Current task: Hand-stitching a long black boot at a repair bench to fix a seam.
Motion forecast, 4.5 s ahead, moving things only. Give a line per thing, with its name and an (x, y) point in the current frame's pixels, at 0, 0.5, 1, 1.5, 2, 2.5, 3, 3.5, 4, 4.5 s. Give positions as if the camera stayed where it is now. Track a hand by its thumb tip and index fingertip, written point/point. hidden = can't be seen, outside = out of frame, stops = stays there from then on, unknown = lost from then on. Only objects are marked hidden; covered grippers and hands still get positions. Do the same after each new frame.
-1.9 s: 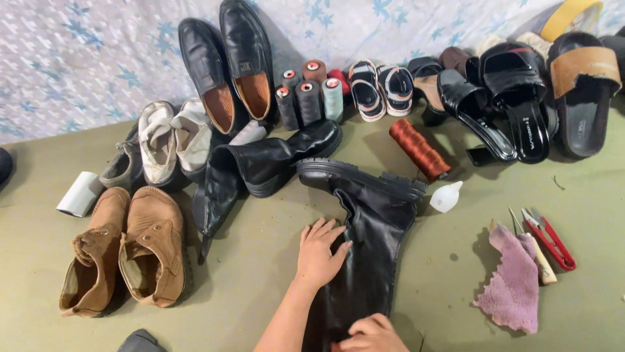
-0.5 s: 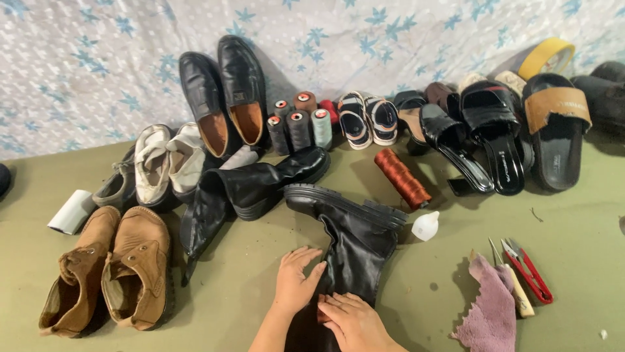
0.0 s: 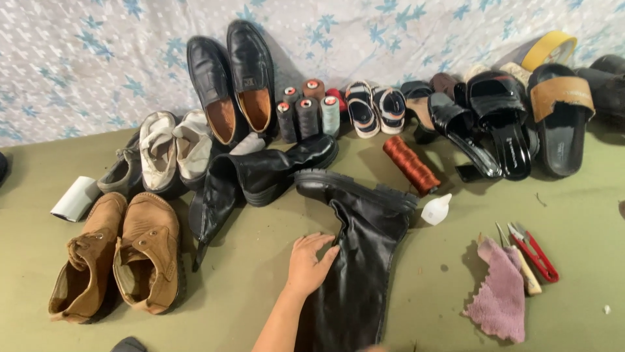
long black boot: (363, 249) (363, 242) (363, 263) (359, 263) (362, 257) (363, 250) (357, 262) (357, 262) (357, 262) (365, 256)
small wooden shoe brush: (338, 297) (351, 260) (331, 320) (319, 309) (308, 298) (323, 281) hidden hidden hidden (312, 306)
left hand: (337, 249)/(334, 239) (336, 245)/(337, 238) (335, 245)/(337, 238) (296, 230)/(305, 222) (281, 226)/(291, 219) stops

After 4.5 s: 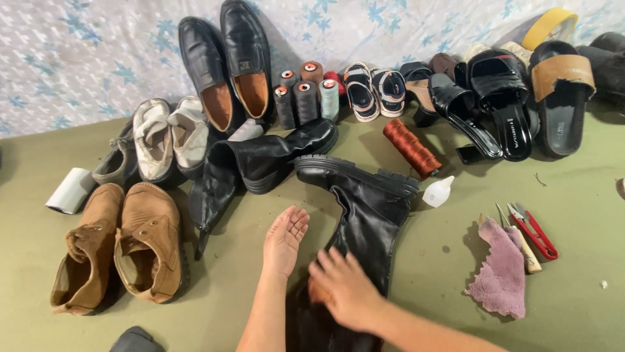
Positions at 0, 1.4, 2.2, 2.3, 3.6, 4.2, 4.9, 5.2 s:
long black boot: (367, 240) (357, 240) (358, 248) (357, 250) (388, 224) (383, 230) (377, 233) (377, 220)
small wooden shoe brush: (315, 289) (327, 278) (322, 302) (323, 295) (394, 249) (400, 255) (362, 313) (361, 238)
left hand: (286, 214)/(295, 207) (277, 261)/(277, 248) (299, 297)/(304, 281) (307, 285)/(311, 270) (387, 244)/(388, 225) (373, 250)/(370, 227) (336, 256)/(338, 241) (332, 255)/(337, 242)
right hand: (318, 303)/(309, 265) (328, 289)/(324, 282) (323, 324)/(323, 317) (325, 307)/(321, 294) (396, 260)/(393, 249) (402, 266)/(399, 256) (366, 315)/(363, 308) (361, 255)/(359, 245)

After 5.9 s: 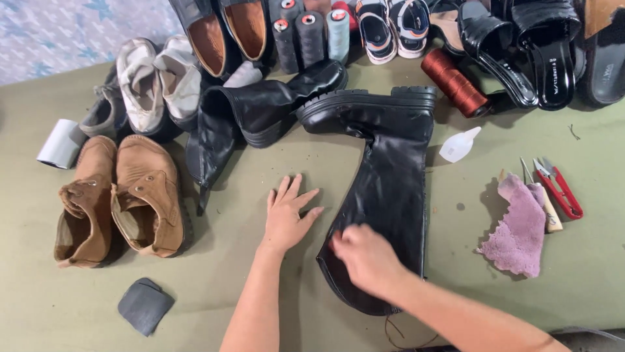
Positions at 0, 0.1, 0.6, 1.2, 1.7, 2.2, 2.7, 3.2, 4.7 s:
long black boot: (386, 191) (382, 198) (387, 205) (388, 211) (396, 193) (393, 189) (383, 202) (388, 200) (388, 198)
small wooden shoe brush: (336, 240) (330, 283) (335, 259) (333, 295) (385, 222) (374, 221) (370, 306) (392, 292) (373, 279)
left hand: (321, 210)/(318, 192) (324, 212)/(317, 192) (337, 219)/(318, 187) (352, 232)/(326, 192) (382, 211)/(389, 190) (387, 189)/(382, 165) (381, 183)/(378, 162) (386, 213)/(381, 186) (377, 219)/(378, 199)
right hand: (341, 250)/(337, 241) (340, 286)/(332, 280) (341, 266)/(336, 256) (337, 302)/(340, 301) (387, 238)/(383, 226) (375, 234)/(383, 241) (377, 306)/(371, 302) (402, 296)/(389, 289) (377, 287)/(376, 283)

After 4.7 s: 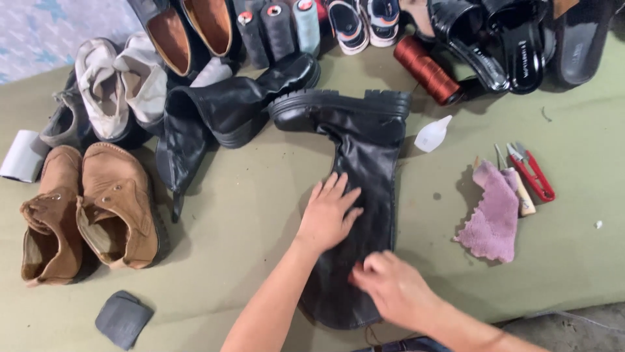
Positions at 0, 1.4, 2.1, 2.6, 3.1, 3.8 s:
long black boot: (369, 191) (331, 206) stops
small wooden shoe brush: (357, 274) (392, 210) (344, 198) stops
left hand: (359, 213)/(360, 193) (222, 275)/(228, 268) (283, 343)/outside (303, 333)/(293, 333) (313, 327)/(307, 322) (320, 326)/(317, 316)
right hand: (361, 282)/(360, 278) (387, 217)/(385, 194) (341, 208)/(335, 199) stops

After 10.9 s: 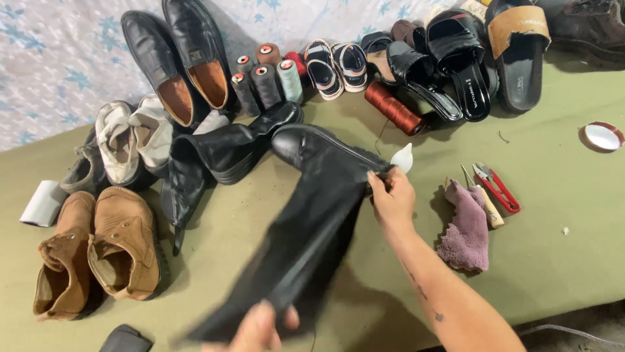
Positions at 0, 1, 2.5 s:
long black boot: (303, 225) (339, 194) (343, 198)
left hand: (261, 288)/(283, 298) (323, 237)/(317, 203) (317, 204)/(313, 200)
right hand: (373, 175)/(383, 186) (354, 163)/(359, 175) (364, 250)/(359, 244)

